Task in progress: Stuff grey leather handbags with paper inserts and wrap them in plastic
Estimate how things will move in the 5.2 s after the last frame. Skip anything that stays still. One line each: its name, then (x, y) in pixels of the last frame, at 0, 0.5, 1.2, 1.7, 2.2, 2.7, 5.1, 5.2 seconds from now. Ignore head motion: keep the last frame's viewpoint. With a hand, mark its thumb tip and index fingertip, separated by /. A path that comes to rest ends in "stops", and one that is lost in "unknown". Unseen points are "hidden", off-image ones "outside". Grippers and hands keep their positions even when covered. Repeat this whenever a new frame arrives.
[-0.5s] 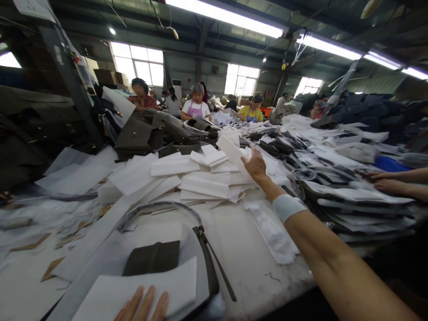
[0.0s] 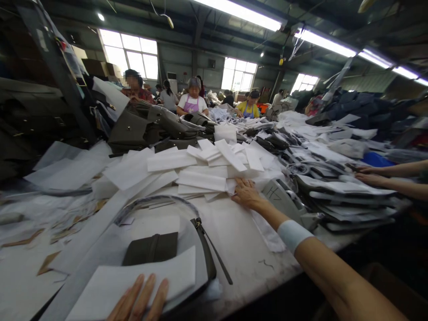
translucent plastic strip: (264, 223) (267, 221) (270, 228) (209, 318) (203, 304) (207, 265) (246, 109) (227, 132)
right hand: (234, 199)/(235, 194) (254, 207)/(255, 207) (267, 218)/(267, 221) (194, 289)/(193, 293) (193, 275)/(191, 288) (203, 281)/(190, 277) (242, 105)/(237, 106) (217, 138)/(215, 140)

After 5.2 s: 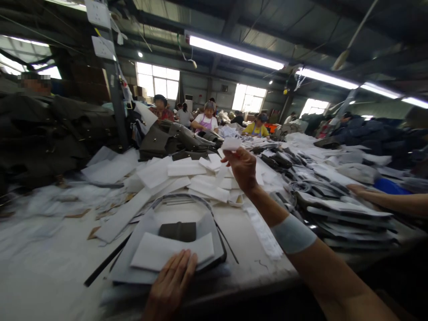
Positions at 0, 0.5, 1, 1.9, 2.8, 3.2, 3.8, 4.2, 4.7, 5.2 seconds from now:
grey leather handbag with white padding: (174, 243) (174, 243) (174, 243) (174, 243) (164, 250) (165, 254) (163, 242) (168, 240) stops
translucent plastic strip: (231, 147) (205, 265) (202, 269) (202, 270) (179, 245) (179, 248) (165, 263) (183, 245) (190, 231) (210, 278)
left hand: (183, 277)/(197, 256) (187, 276)/(198, 255) (192, 278)/(203, 259) (181, 282)/(199, 262) (146, 283)/(162, 272) (154, 283)/(166, 274) (157, 265)/(173, 247) (178, 257)/(191, 239) (182, 246)/(188, 238) (184, 251)/(196, 234)
right hand: (224, 151)/(223, 153) (205, 258)/(200, 259) (206, 282)/(203, 278) (203, 201)/(200, 195) (185, 211)/(176, 202) (192, 220)/(185, 220) (210, 239)/(210, 243) (202, 263)/(206, 271) (201, 271)/(208, 279) (203, 299)/(211, 320)

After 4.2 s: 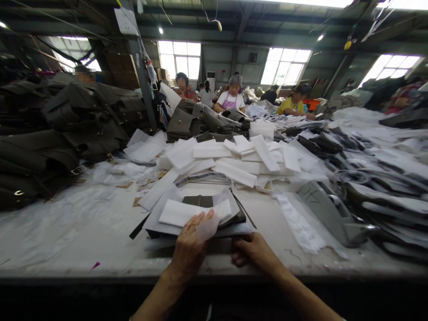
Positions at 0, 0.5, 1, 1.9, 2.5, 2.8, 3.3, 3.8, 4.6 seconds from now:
translucent plastic strip: (211, 221) (216, 210) (237, 255) (225, 203) (234, 250) (232, 274) (233, 266) (234, 269) (233, 265)
left hand: (206, 232)/(218, 218) (209, 223)/(215, 216) (211, 227)/(223, 213) (208, 223)/(220, 209) (204, 226)/(219, 211) (212, 232)/(225, 220) (213, 236)/(223, 222) (222, 230)/(223, 226) (222, 233)/(228, 219)
right hand: (229, 240)/(233, 247) (229, 248)/(235, 255) (230, 271)/(237, 288) (242, 227)/(245, 219) (231, 247)/(240, 251) (236, 288)/(245, 291) (230, 234)/(220, 217) (228, 234)/(220, 225) (211, 194)/(211, 196)

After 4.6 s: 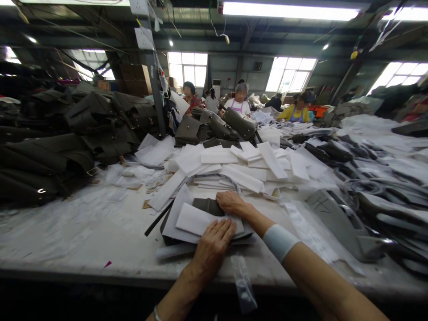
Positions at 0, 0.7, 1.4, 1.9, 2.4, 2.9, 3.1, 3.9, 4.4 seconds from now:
translucent plastic strip: (241, 272) (242, 273) (241, 279) (253, 274) (247, 281) (247, 291) (246, 288) (233, 218) (232, 222)
left hand: (230, 238)/(236, 225) (229, 239)/(238, 227) (231, 242)/(240, 227) (229, 242)/(240, 230) (228, 242)/(239, 233) (230, 242)/(240, 233) (230, 243)/(240, 234) (231, 248)/(229, 224) (232, 249)/(238, 233)
right hand: (218, 199)/(218, 201) (231, 200)/(223, 201) (256, 294)/(246, 282) (260, 276)/(246, 273) (254, 294)/(246, 295) (253, 299)/(244, 304) (255, 283)/(242, 286) (229, 217)/(229, 221) (231, 220)/(233, 223)

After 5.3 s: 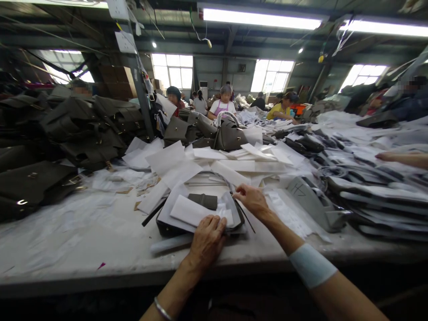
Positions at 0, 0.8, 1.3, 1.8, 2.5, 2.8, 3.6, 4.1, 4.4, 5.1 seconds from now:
piece of clear tape: hidden hidden hidden (323, 220) (222, 212) (222, 211) (222, 209) (223, 205) hidden hidden
right hand: (237, 194)/(237, 193) (329, 199)/(335, 206) unknown

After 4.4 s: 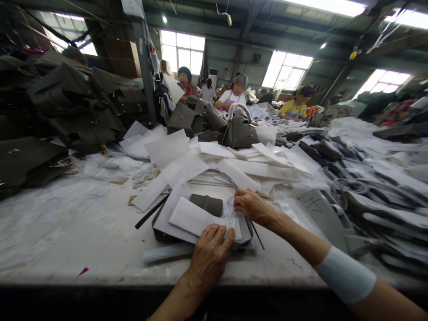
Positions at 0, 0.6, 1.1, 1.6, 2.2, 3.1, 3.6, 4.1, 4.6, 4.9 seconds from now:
grey leather handbag with white padding: (202, 217) (202, 217) (202, 217) (199, 216) (199, 218) (216, 217) (240, 226) (238, 226) (238, 230) (238, 230)
left hand: (230, 242)/(235, 230) (231, 241)/(234, 230) (229, 242)/(234, 230) (221, 234)/(232, 224) (216, 235)/(228, 221) (198, 216)/(196, 201) (206, 246)/(215, 235) (207, 243)/(212, 243) (207, 241)/(209, 240) (207, 261)/(212, 240)
right hand: (235, 208)/(236, 211) (220, 208)/(220, 207) (229, 190)/(228, 190) (222, 212)/(223, 209) (224, 213)/(222, 203) (234, 246)/(232, 222) (221, 253)/(218, 212) (221, 240)/(218, 212) (220, 248)/(213, 223) (222, 240)/(213, 224)

